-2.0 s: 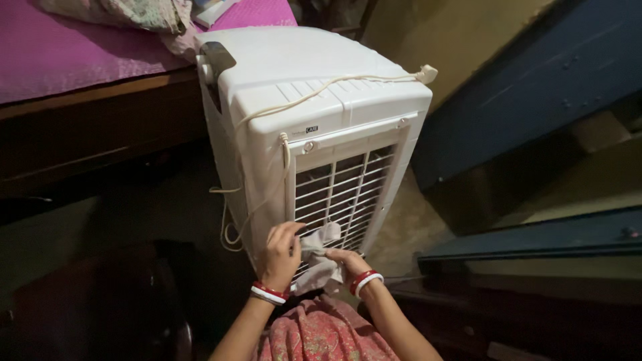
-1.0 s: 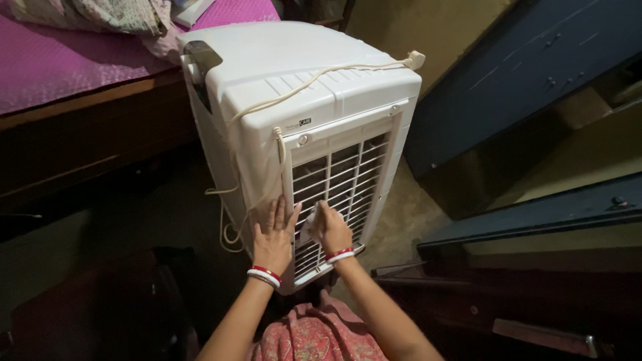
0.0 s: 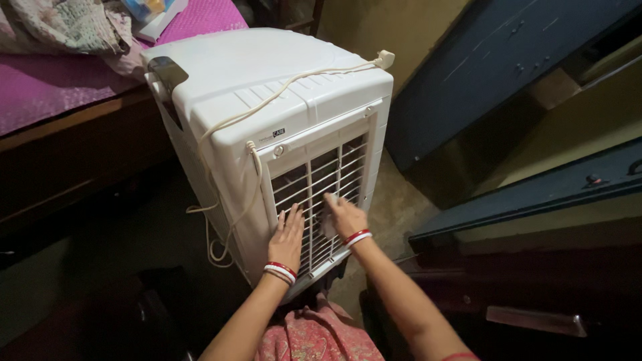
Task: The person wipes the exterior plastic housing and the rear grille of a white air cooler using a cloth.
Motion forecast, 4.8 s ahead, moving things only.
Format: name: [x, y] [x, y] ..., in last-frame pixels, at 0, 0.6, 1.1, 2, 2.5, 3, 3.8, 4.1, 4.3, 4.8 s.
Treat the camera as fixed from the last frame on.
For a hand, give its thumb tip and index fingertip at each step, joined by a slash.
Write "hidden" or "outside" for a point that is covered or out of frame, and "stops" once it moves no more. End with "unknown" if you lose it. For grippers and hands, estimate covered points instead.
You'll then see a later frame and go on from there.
white cleaning cloth: [329, 216] [336, 229] [378, 234] [361, 190] [358, 202] [366, 215] [361, 225] [367, 222] [350, 196] [355, 208]
left hand: [295, 239]/[300, 214] [307, 242]/[306, 217] [355, 219]/[356, 212] [329, 228]/[326, 196] [322, 226]/[323, 197] [337, 226]/[327, 198] [363, 222]/[360, 219] [344, 213]/[345, 200] [338, 222]/[343, 203] [330, 234]/[335, 207]
right hand: [333, 210]/[326, 195] [343, 213]/[333, 207] [383, 221]/[373, 219] [347, 201]/[342, 188] [363, 193]/[354, 180] [375, 200]/[358, 193] [364, 227]/[362, 215] [369, 201]/[368, 201] [346, 199]/[345, 193] [356, 204]/[357, 190]

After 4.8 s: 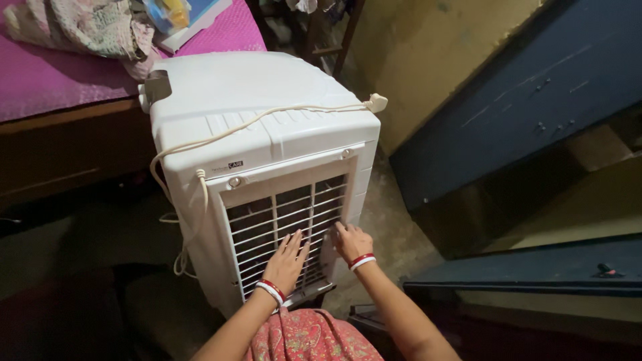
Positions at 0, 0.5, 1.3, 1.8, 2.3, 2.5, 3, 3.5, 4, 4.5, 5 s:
white cleaning cloth: [332, 244] [333, 241] [306, 257] [280, 256] [282, 256] [292, 272] [302, 285] [324, 314] [288, 305] [267, 276] [278, 289]
left hand: [296, 268]/[306, 241] [298, 269]/[305, 249] [267, 277]/[277, 249] [245, 283]/[255, 251] [238, 286]/[251, 259] [251, 287]/[257, 269] [283, 282]/[281, 276] [308, 320]/[305, 308] [245, 312]/[238, 278] [241, 306]/[240, 264] [248, 295]/[245, 275]
right hand: [334, 240]/[338, 226] [339, 241]/[334, 230] [311, 243]/[308, 235] [256, 265]/[253, 254] [282, 264]/[279, 251] [307, 267]/[303, 263] [324, 271]/[318, 267] [340, 294]/[320, 290] [291, 284]/[282, 283] [269, 278]/[261, 259] [296, 282]/[289, 269]

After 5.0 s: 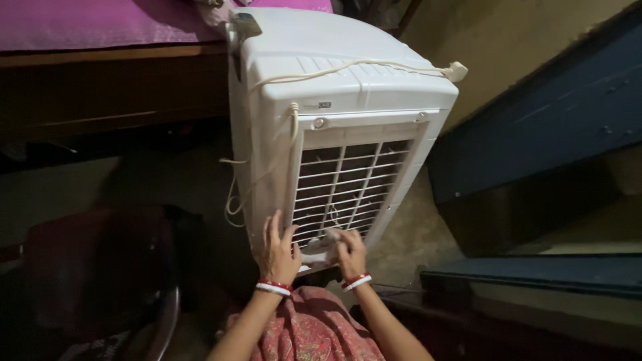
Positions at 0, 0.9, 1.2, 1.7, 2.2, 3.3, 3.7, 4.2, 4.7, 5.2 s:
white cleaning cloth: [323, 246] [336, 221] [343, 239] [355, 270] [359, 272] [373, 211] [364, 220] [362, 244] [369, 266] [370, 219]
left hand: [297, 246]/[297, 227] [306, 257]/[303, 223] [317, 257]/[315, 235] [343, 261]/[344, 246] [347, 258]/[344, 249] [317, 246]/[321, 215] [320, 255]/[321, 214] [354, 250]/[349, 229] [353, 238]/[354, 238] [332, 257]/[323, 224]
right hand: [341, 241]/[335, 229] [339, 225]/[339, 208] [354, 227]/[345, 222] [379, 264]/[358, 248] [389, 277]/[379, 267] [384, 215]/[375, 199] [368, 217]/[368, 202] [373, 237]/[366, 236] [395, 257]/[378, 252] [356, 227]/[361, 215]

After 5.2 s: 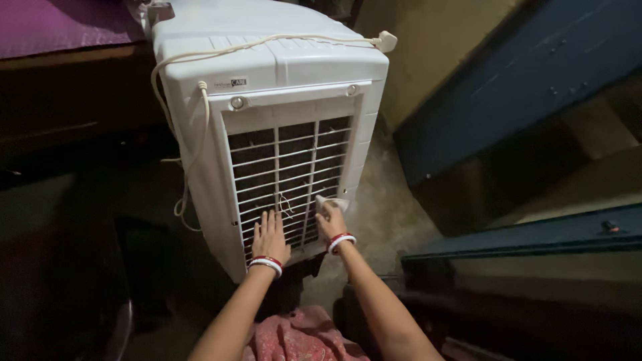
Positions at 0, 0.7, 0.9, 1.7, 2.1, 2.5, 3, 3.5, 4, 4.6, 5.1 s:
white cleaning cloth: [330, 206] [323, 215] [318, 216] [307, 208] [299, 216] [300, 224] [304, 246] [287, 261] [279, 249] [270, 246] [276, 247]
left hand: [288, 245]/[276, 212] [275, 246]/[273, 211] [278, 251]/[273, 210] [279, 257]/[274, 211] [277, 257]/[273, 212] [283, 254]/[274, 214] [293, 251]/[293, 231] [278, 252]/[281, 247] [245, 250]/[235, 233] [254, 259]/[232, 225] [253, 254]/[233, 223]
right hand: [315, 214]/[321, 202] [336, 210]/[337, 193] [320, 203]/[326, 197] [291, 225]/[296, 205] [302, 222]/[295, 205] [296, 208]/[301, 207] [324, 225]/[314, 228] [297, 259]/[293, 246] [291, 224]/[290, 222] [277, 238]/[267, 222] [288, 229]/[289, 229]

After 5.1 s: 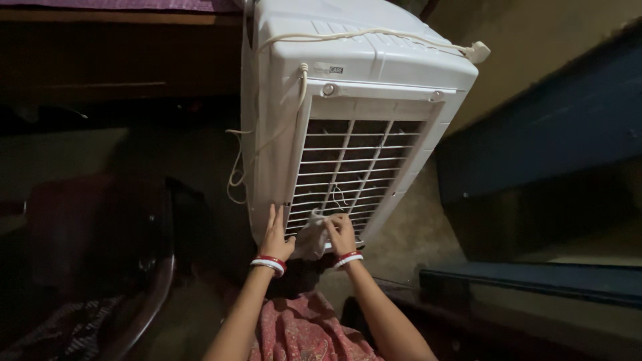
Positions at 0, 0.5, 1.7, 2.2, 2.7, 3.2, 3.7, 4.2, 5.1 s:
white cleaning cloth: [313, 235] [301, 207] [325, 258] [318, 237] [309, 222] [318, 244] [331, 221] [339, 218] [373, 215]
left hand: [293, 237]/[280, 205] [293, 240]/[279, 201] [303, 248]/[304, 237] [304, 253]/[307, 234] [287, 245]/[286, 222] [300, 243]/[300, 217] [308, 262]/[307, 223] [323, 245]/[328, 219] [326, 253]/[328, 218]
right hand: [328, 220]/[328, 219] [295, 214]/[294, 206] [351, 258]/[347, 262] [322, 230]/[319, 225] [299, 231]/[297, 217] [328, 236]/[331, 232] [329, 234]/[326, 214] [331, 230]/[331, 216] [376, 226]/[371, 209]

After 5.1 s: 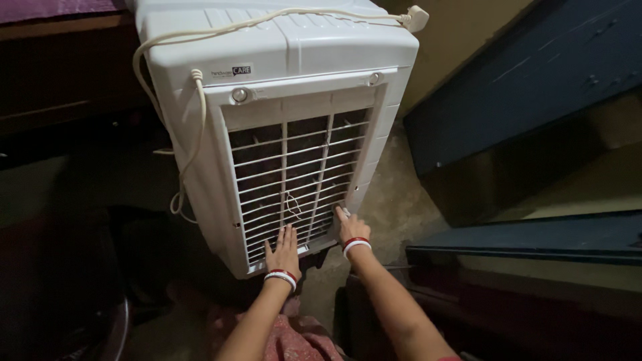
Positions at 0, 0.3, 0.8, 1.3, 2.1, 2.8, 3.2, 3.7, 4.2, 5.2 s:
white cleaning cloth: [342, 215] [337, 239] [316, 257] [279, 237] [283, 241] [308, 233] [336, 223] [317, 247] [299, 234] [309, 242]
left hand: [293, 265]/[292, 227] [295, 261]/[292, 231] [312, 259]/[303, 250] [269, 257]/[259, 239] [273, 264]/[259, 240] [282, 275]/[275, 239] [280, 282]/[279, 243] [267, 267]/[279, 237] [261, 270]/[275, 238] [274, 275]/[279, 246]
right hand: [346, 226]/[339, 208] [345, 226]/[334, 228] [335, 261]/[325, 246] [283, 243]/[284, 231] [288, 243]/[290, 238] [311, 237]/[311, 229] [338, 220]/[349, 210] [328, 248]/[329, 243] [295, 234]/[304, 225] [310, 248]/[315, 236]

